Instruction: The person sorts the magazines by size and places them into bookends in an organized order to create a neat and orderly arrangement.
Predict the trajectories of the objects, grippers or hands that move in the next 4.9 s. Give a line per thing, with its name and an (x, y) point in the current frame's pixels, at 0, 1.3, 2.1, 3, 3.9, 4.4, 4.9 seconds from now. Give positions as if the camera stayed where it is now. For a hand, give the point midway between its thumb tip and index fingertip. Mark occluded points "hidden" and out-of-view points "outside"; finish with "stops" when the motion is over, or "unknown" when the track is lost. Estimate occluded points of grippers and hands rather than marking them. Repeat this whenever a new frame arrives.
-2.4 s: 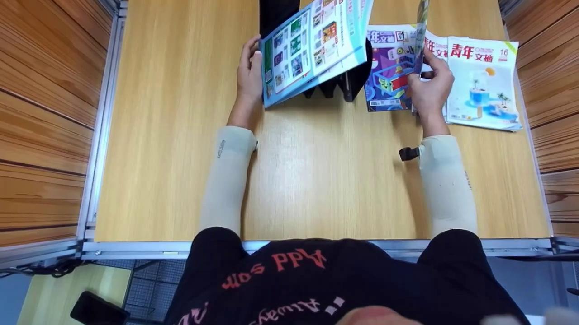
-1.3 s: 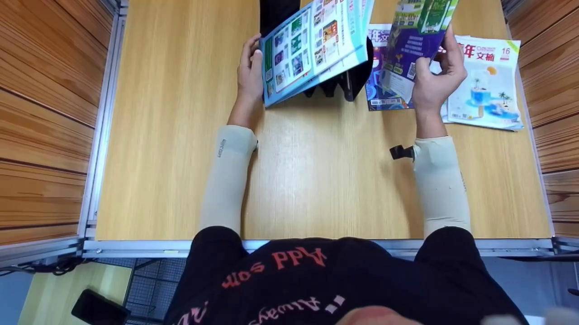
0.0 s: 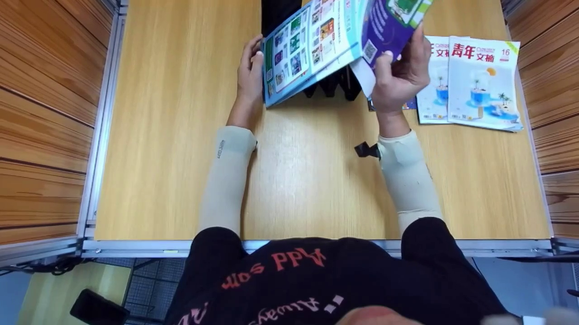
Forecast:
magazine with purple and green back cover: (387, 32) (320, 51) (324, 62) (332, 74) (333, 77) (332, 78) (369, 23)
right hand: (406, 40) (328, 52) (334, 62) (336, 71) (339, 75) (337, 77) (344, 72)

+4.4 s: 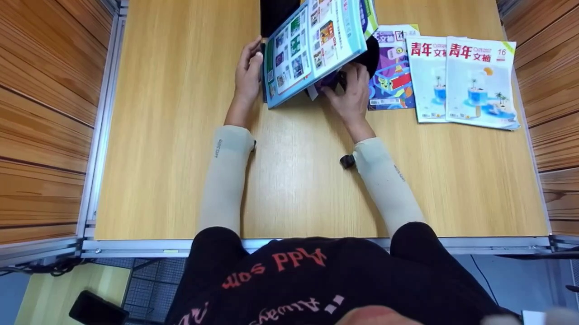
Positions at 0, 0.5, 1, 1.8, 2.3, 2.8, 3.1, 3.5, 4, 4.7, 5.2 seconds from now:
magazine with purple and green back cover: (331, 78) (368, 23) stops
magazine with purple cartoon cover and yellow back: (392, 68) (392, 68) (392, 68) (392, 68) (392, 68) (392, 66) (393, 66) (394, 64) (395, 62) (404, 54) (417, 42)
right hand: (336, 76) (343, 71) (343, 69) (356, 98) (371, 97) (370, 96) (371, 94) (374, 86) (384, 70) (407, 67) (427, 56)

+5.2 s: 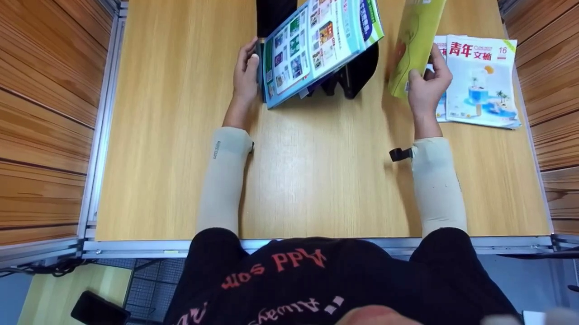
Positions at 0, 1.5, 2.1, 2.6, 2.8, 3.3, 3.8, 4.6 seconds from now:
magazine with purple cartoon cover and yellow back: (416, 42) (400, 28) (371, 29) (351, 38) (347, 46) (335, 62) (330, 71) (374, 16)
right hand: (426, 56) (419, 40) (384, 44) (356, 52) (350, 56) (341, 66) (337, 71) (335, 66)

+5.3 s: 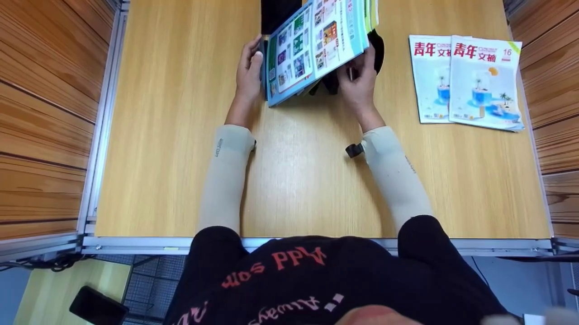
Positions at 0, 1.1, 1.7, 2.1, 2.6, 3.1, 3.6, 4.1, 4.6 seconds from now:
right hand: (354, 53) (362, 42) (367, 46) (366, 51) (386, 61) (408, 74) (418, 94) (418, 104) (419, 105)

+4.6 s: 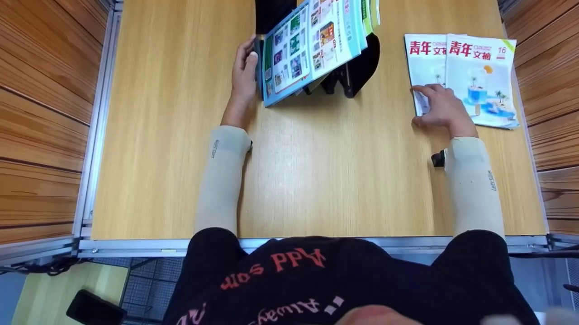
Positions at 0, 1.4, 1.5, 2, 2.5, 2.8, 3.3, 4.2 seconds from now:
white magazine with dark back cover: (430, 77) (431, 73) (432, 72) (434, 67) (438, 63) (440, 57) (440, 46) (425, 25)
right hand: (416, 103) (426, 79) (425, 79) (426, 78) (441, 71) (443, 65) (447, 53) (447, 33)

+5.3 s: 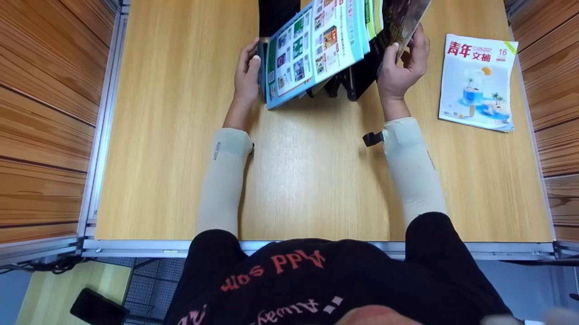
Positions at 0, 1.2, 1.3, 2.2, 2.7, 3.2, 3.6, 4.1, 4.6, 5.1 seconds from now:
white magazine with dark back cover: (398, 32) (385, 38) (385, 38) (390, 41) stops
right hand: (411, 34) (384, 52) (383, 54) (383, 60) (383, 64) (395, 71) (417, 75) (436, 85) (441, 98) (442, 98)

